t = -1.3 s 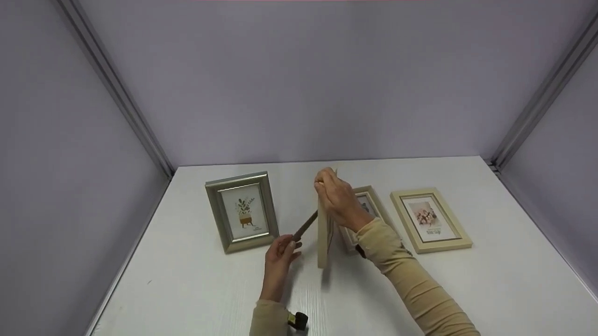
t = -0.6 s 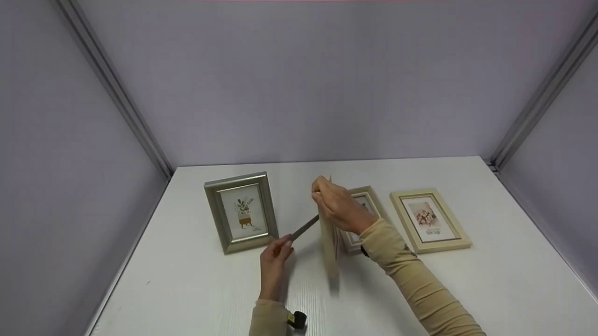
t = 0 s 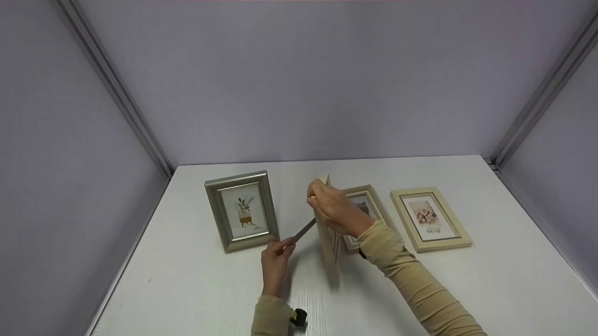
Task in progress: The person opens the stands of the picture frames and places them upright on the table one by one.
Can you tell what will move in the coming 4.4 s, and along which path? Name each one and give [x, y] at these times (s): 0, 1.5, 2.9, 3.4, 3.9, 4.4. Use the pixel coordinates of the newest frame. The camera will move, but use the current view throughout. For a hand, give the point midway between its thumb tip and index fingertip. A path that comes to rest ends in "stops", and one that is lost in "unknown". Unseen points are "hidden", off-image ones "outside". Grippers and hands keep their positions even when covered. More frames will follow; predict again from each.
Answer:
cream picture frame with potted plant print: [330, 229] [323, 214] [318, 218] [315, 216] [308, 214] [310, 212]
left hand: [292, 243] [307, 248] [312, 234] [298, 225] [282, 223] [287, 229]
right hand: [307, 200] [291, 218] [331, 201] [334, 205] [331, 216] [332, 219]

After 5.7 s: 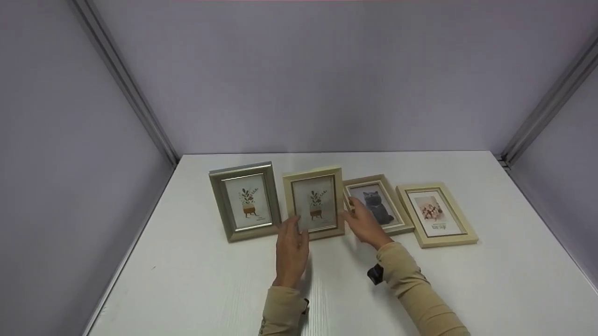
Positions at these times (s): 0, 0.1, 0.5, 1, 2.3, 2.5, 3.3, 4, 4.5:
beige picture frame with grey cat photo: [377, 206] [377, 206] [377, 206] [377, 206] [376, 208] [374, 213] [376, 224] stops
left hand: [302, 224] [307, 224] [327, 228] [350, 236] [373, 253] [375, 258] [371, 265] [373, 268] [376, 272]
right hand: [344, 204] [346, 203] [353, 201] [355, 201] [362, 198] [361, 198] [355, 201] [352, 208] [355, 207]

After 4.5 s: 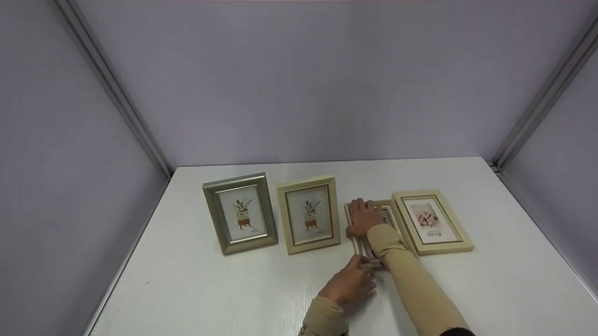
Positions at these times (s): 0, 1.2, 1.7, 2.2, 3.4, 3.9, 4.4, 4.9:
beige picture frame with grey cat photo: [375, 233] [377, 229] [379, 227] [379, 211] [378, 214] [381, 218] [392, 224] [398, 231]
left hand: [374, 281] [373, 285] [363, 263] [361, 254] [366, 255] [365, 254] [365, 250] [364, 247]
right hand: [350, 216] [347, 202] [347, 195] [357, 189] [362, 193] [365, 199] [372, 207] [376, 211]

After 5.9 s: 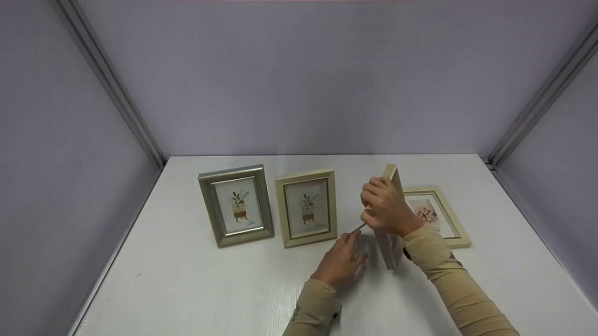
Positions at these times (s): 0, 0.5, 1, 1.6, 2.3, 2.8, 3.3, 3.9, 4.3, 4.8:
beige picture frame with grey cat photo: [390, 220] [385, 220] [384, 220] [383, 220] [379, 218] [378, 218] [375, 212] [373, 209] [372, 210] hidden
left hand: [363, 243] [359, 245] [367, 255] [379, 260] [361, 241] [356, 234] [350, 231] [363, 257] [362, 258] unknown
right hand: [366, 205] [357, 207] [350, 207] [352, 216] [359, 197] [362, 190] [359, 180] stops

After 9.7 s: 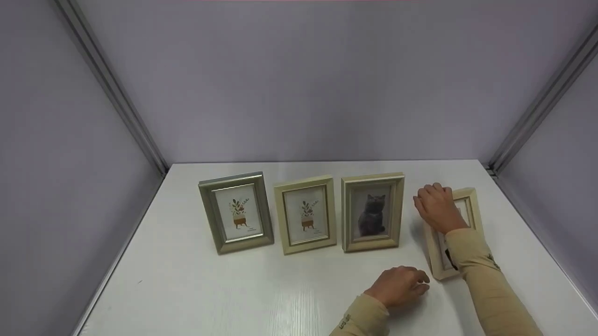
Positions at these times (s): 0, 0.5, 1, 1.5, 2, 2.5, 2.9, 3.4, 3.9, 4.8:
light wooden picture frame with pink flower print: [454, 233] [450, 226] [448, 228] [447, 236] [442, 242] [438, 247] [434, 251] [438, 255] [440, 256] [449, 261]
left hand: [429, 287] [425, 278] [425, 272] [426, 271] [423, 259] [428, 256] [423, 254] [431, 262] [431, 267] [422, 264]
right hand: [418, 198] [420, 192] [421, 195] [425, 202] [424, 209] [424, 217] [423, 222] [436, 228] [443, 233] [440, 235]

